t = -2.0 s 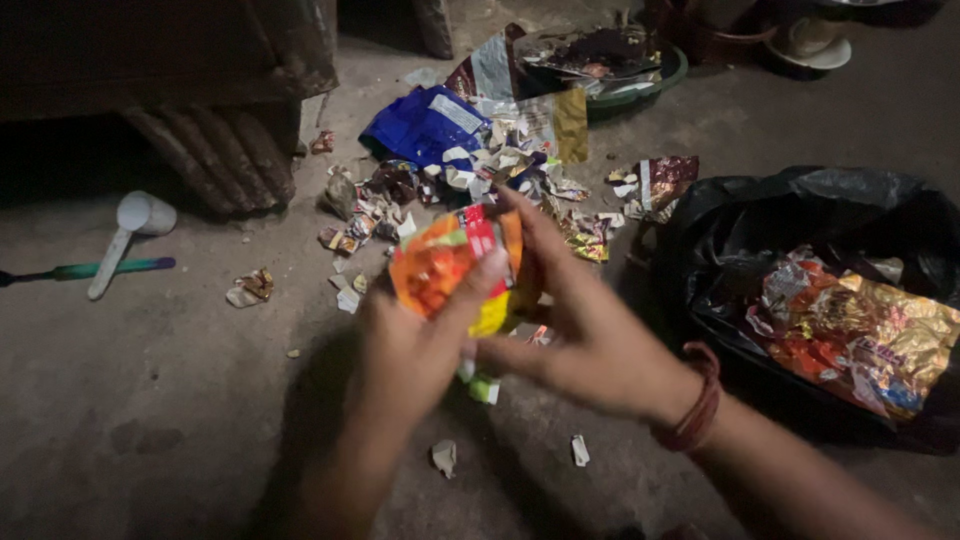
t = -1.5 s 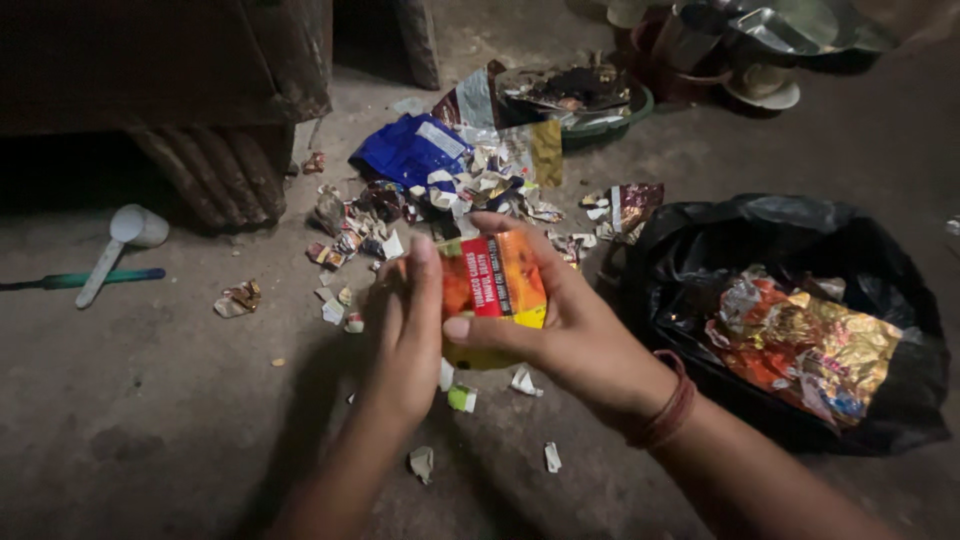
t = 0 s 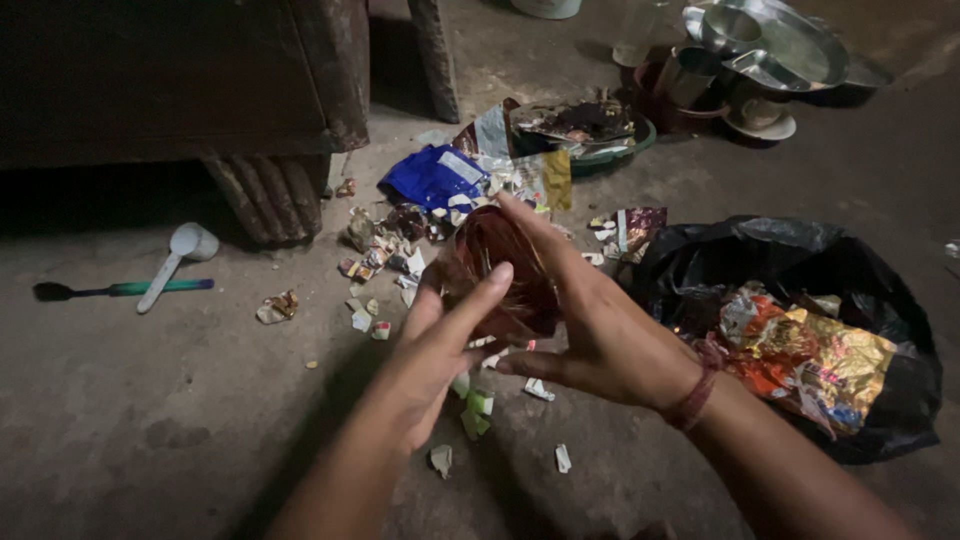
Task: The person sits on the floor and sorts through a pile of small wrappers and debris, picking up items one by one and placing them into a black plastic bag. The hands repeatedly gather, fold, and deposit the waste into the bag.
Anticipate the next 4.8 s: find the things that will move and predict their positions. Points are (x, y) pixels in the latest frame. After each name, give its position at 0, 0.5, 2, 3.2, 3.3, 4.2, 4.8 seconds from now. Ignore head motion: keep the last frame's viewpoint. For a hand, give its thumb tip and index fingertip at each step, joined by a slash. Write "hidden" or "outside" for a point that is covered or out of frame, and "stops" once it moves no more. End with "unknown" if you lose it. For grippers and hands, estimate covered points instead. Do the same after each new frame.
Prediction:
orange tobacco packet: (507, 273) (788, 214) (820, 329) stops
small pink and gold foil wrapper: hidden hidden (547, 309) (495, 299) (496, 308) (502, 275) (468, 297)
left hand: (502, 276)/(483, 256) (509, 291)/(475, 256) (479, 313)/(441, 244) (485, 283)/(482, 272) (494, 287)/(493, 278) (501, 276)/(504, 268) (469, 279)/(454, 240)
right hand: (495, 363)/(498, 190) (798, 236)/(799, 180) (565, 320)/(567, 298) (594, 254)/(579, 204) (531, 327)/(508, 253) (523, 287)/(518, 263) (481, 339)/(473, 238)

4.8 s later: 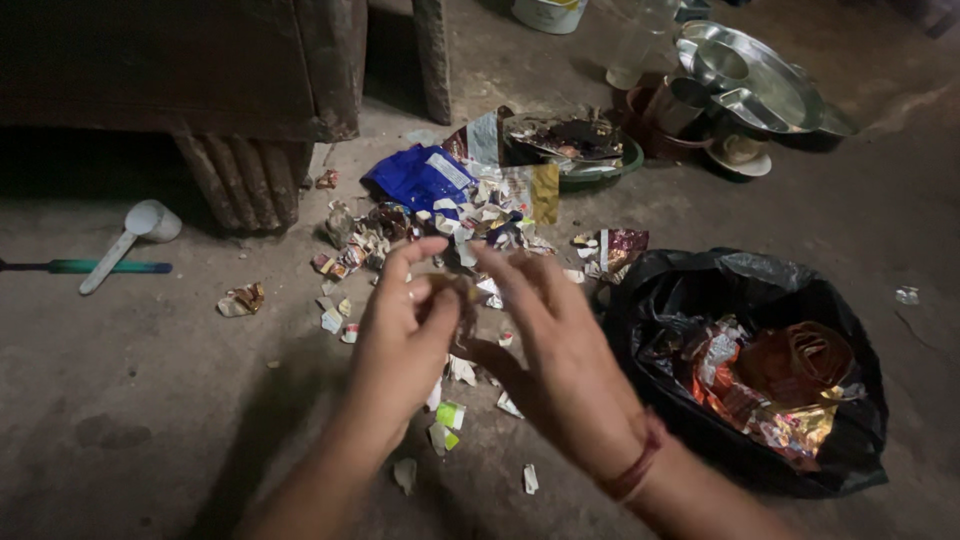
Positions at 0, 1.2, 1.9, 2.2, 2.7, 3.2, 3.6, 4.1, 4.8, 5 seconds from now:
small pink and gold foil wrapper: (458, 307) (487, 312) (504, 303) (502, 296) (507, 309) (495, 305) (497, 306) (518, 278) (691, 315) (745, 327)
left hand: (459, 288)/(444, 246) (510, 320)/(505, 277) (480, 304)/(480, 283) (499, 303)/(498, 306) (494, 292)/(471, 335) (479, 293)/(474, 324) (486, 291)/(483, 316) (487, 288)/(475, 298) (395, 263)/(362, 225) (373, 231)/(342, 191)
right hand: (469, 353)/(470, 247) (506, 306)/(484, 284) (493, 316)/(494, 309) (501, 299)/(507, 329) (509, 283)/(503, 323) (496, 283)/(490, 316) (499, 277)/(497, 326) (543, 279)/(532, 307) (634, 270)/(645, 246) (584, 271)/(594, 241)

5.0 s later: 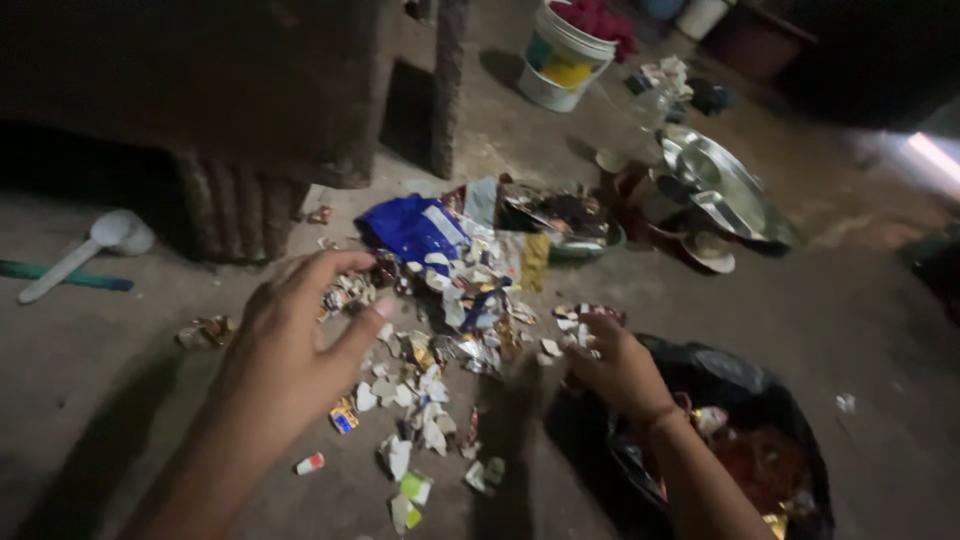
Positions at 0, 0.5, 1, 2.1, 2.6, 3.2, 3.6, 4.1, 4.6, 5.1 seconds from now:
yellow and silver wrapper: (519, 260) (519, 260) (521, 257) (519, 384) (448, 384) (458, 413) (499, 388) (454, 409) (452, 449) (449, 414)
maroon foil wrapper: (603, 320) (531, 318) (524, 342) stops
left hand: (390, 305)/(365, 261) (389, 292)/(363, 258) (356, 282)/(333, 255) (428, 350)/(400, 370) (370, 375)/(387, 350) (376, 383)/(395, 381) (397, 424)/(400, 426) (393, 411)/(408, 392) (419, 426)/(430, 413) (421, 423)/(424, 400)
right hand: (575, 354)/(587, 325) (518, 358)/(520, 349) (535, 289)/(535, 280) (608, 390)/(593, 372) (513, 466)/(465, 437) (567, 383)/(564, 354) (552, 387)/(549, 371) (488, 462)/(463, 410) (500, 459)/(479, 424) (491, 431)/(491, 390)

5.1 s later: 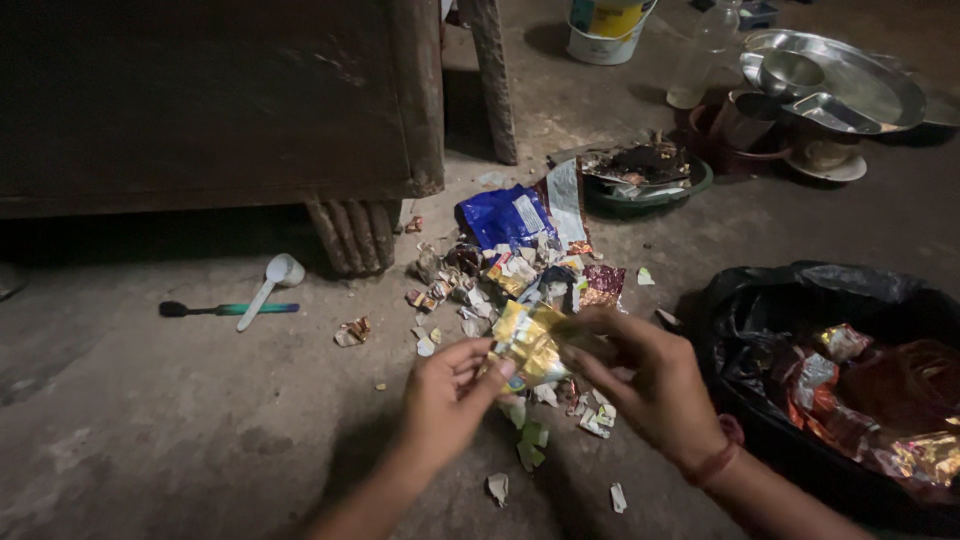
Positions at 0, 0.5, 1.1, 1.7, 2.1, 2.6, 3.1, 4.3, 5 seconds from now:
yellow and silver wrapper: (528, 345) (535, 352) (548, 388) (555, 395) (527, 390) (735, 284) (845, 356) (826, 336) (825, 354)
left hand: (512, 363)/(512, 346) (518, 381)/(516, 367) (538, 393)/(546, 362) (543, 425)/(557, 381) (526, 393)/(514, 361) (525, 391)/(521, 339) (483, 357)/(481, 322) (483, 367)/(483, 333) (491, 382)/(494, 351)
right hand: (572, 359)/(567, 325) (557, 399)/(536, 330) (557, 382)/(539, 357) (561, 391)/(535, 385) (533, 426)/(523, 374) (759, 297)/(728, 271) (858, 363)/(897, 305) (782, 372)/(780, 379) (602, 403)/(562, 365)

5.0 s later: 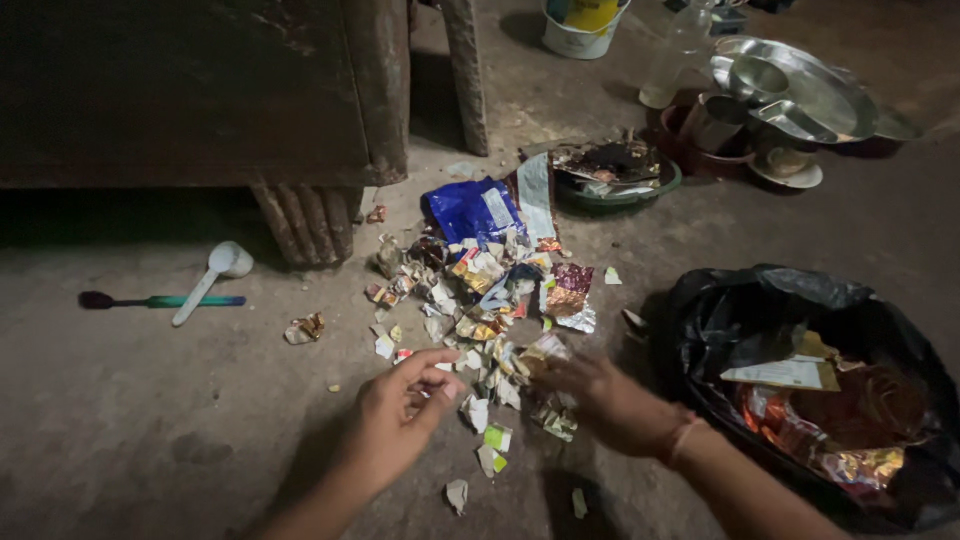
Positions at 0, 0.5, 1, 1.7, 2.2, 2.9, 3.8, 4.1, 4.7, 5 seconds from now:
small golden brown wrapper: (540, 357) (577, 321) (486, 402) (508, 403) (492, 401) (523, 387) hidden hidden hidden hidden
left hand: (451, 390)/(455, 357) (459, 393)/(466, 370) (472, 397)/(481, 378) (492, 418)/(507, 389) (488, 409)/(495, 391) (489, 406)/(496, 392) (359, 296)/(365, 251) (278, 381)/(255, 298) (381, 357)/(363, 288) (390, 354)/(373, 283)
right hand: (565, 411)/(526, 372) (600, 335)/(594, 319) (515, 435)/(503, 397) (513, 416)/(520, 386) (510, 438)/(482, 373) (517, 404)/(518, 370) (838, 352)/(874, 310) (633, 392)/(622, 409) (606, 372)/(611, 362) (784, 339)/(768, 325)

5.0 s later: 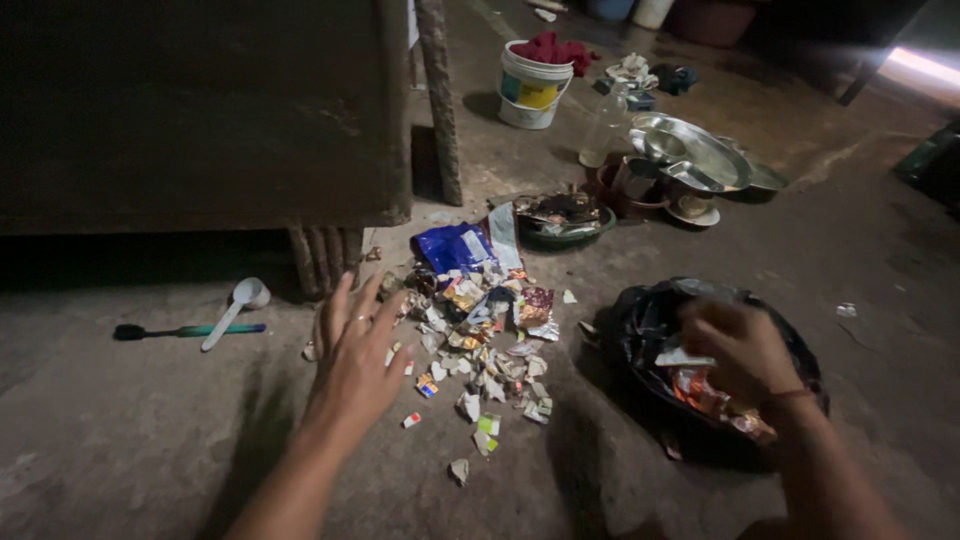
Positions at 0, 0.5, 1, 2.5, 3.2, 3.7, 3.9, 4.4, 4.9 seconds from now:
small pale wrapper scrap: (588, 328) (588, 328) (588, 328) (593, 321) (561, 330) (611, 339) (550, 336) (560, 320) hidden
left hand: (411, 348)/(399, 293) (407, 375)/(407, 318) (410, 378)/(410, 319) (397, 359)/(372, 306) (437, 363)/(431, 314) (498, 368)/(504, 313) (509, 375)/(508, 327) (465, 375)/(465, 345) (446, 376)/(448, 347)
right hand: (693, 327)/(683, 319) (675, 440)/(680, 438) (670, 392)/(678, 383) (600, 340)/(584, 313) (561, 342)/(556, 333) (609, 318)/(599, 308) (563, 337)/(548, 326) (567, 327)/(564, 317) (744, 301)/(756, 293)

